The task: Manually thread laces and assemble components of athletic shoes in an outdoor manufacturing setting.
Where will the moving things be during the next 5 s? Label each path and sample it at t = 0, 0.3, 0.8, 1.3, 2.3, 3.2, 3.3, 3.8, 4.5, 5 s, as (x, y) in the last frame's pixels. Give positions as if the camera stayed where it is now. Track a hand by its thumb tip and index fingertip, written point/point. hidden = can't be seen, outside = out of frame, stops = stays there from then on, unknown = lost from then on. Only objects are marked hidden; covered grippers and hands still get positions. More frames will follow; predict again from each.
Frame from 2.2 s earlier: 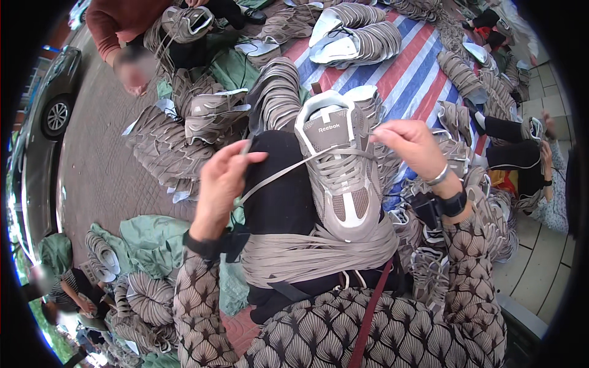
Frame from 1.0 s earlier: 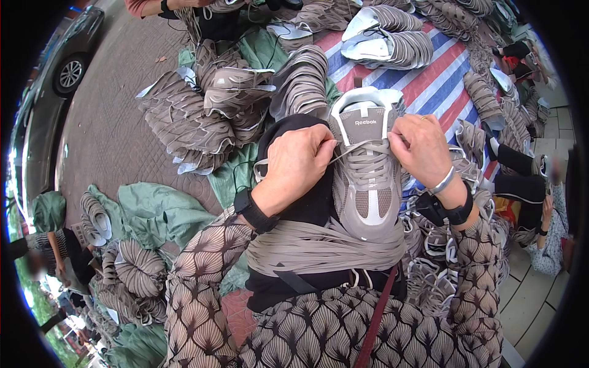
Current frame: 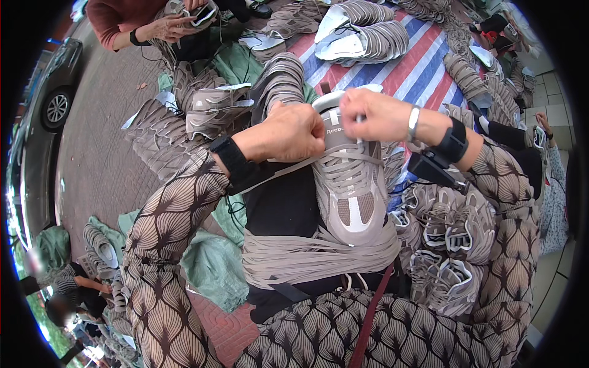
laced taupe Reebok shoe upper: (348, 171) (352, 166) (352, 166) (352, 166) (349, 171) (340, 171) (339, 173) (334, 175) (333, 177) (336, 174)
flat taupe shoelace: (333, 156) (339, 153) (347, 152) (338, 146) (342, 153) (310, 128) (302, 128) (290, 128) (291, 143) (324, 169)
left hand: (318, 143)/(312, 142) (319, 42)/(317, 49) (347, 34)/(355, 43) (257, 98)/(266, 106) (345, 138)/(343, 133) (173, 102)/(191, 94) (158, 111)/(178, 101) (155, 117)/(169, 105) (155, 121)/(163, 110) (303, 150)/(291, 154)
right hand: (347, 123)/(354, 123) (336, 35)/(333, 38) (352, 0)/(347, 6) (437, 73)/(420, 58) (365, 133)/(351, 114) (364, 116)/(358, 107) (335, 126)/(329, 116) (323, 136)/(311, 121) (327, 157)/(316, 140) (345, 172)/(345, 168)

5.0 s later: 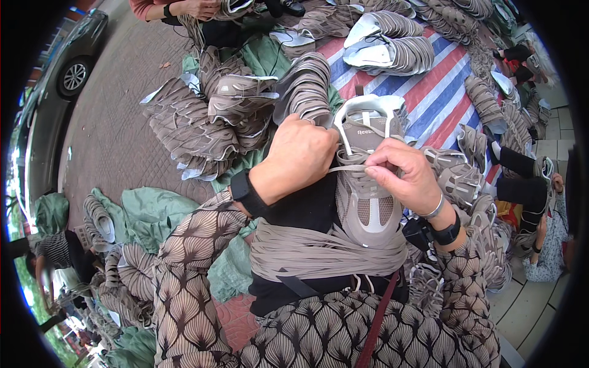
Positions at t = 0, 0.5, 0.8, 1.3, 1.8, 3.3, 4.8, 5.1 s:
laced taupe Reebok shoe upper: (367, 172) (368, 173) (368, 174) (366, 172) (371, 172) (346, 170) hidden hidden
flat taupe shoelace: (352, 167) (350, 155) (345, 150) (345, 141) (370, 163) hidden hidden hidden
unlaced taupe Reebok shoe upper: hidden hidden hidden hidden hidden (374, 138) (391, 143) (382, 156)
left hand: (332, 147)/(320, 149) (343, 144)/(346, 128) (344, 150)/(341, 145) (309, 87)/(305, 82) (324, 167)/(343, 153) (342, 157)/(352, 120) (369, 222)/(392, 202) (371, 239)/(397, 221)
right hand: (372, 173)/(372, 169) (367, 158)/(367, 157) (360, 151)/(359, 151) (362, 160)/(359, 156) (411, 163)/(401, 148) (382, 162)/(378, 148) (395, 108)/(390, 107) (397, 117)/(391, 114)

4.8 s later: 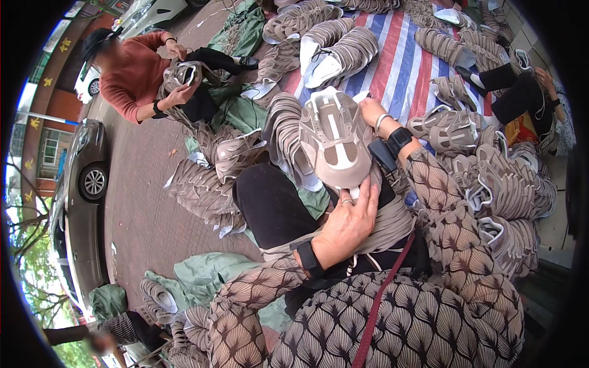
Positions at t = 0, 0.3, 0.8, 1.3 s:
unlaced taupe Reebok shoe upper: (334, 138) (320, 155) (316, 170) (316, 170)
left hand: (347, 213)/(355, 185) (343, 225)/(354, 199) (310, 214)/(312, 195) (336, 238)/(334, 234)
right hand: (335, 106)/(332, 108) (333, 114)/(329, 114) (365, 178)/(366, 175) (371, 236)/(373, 227)

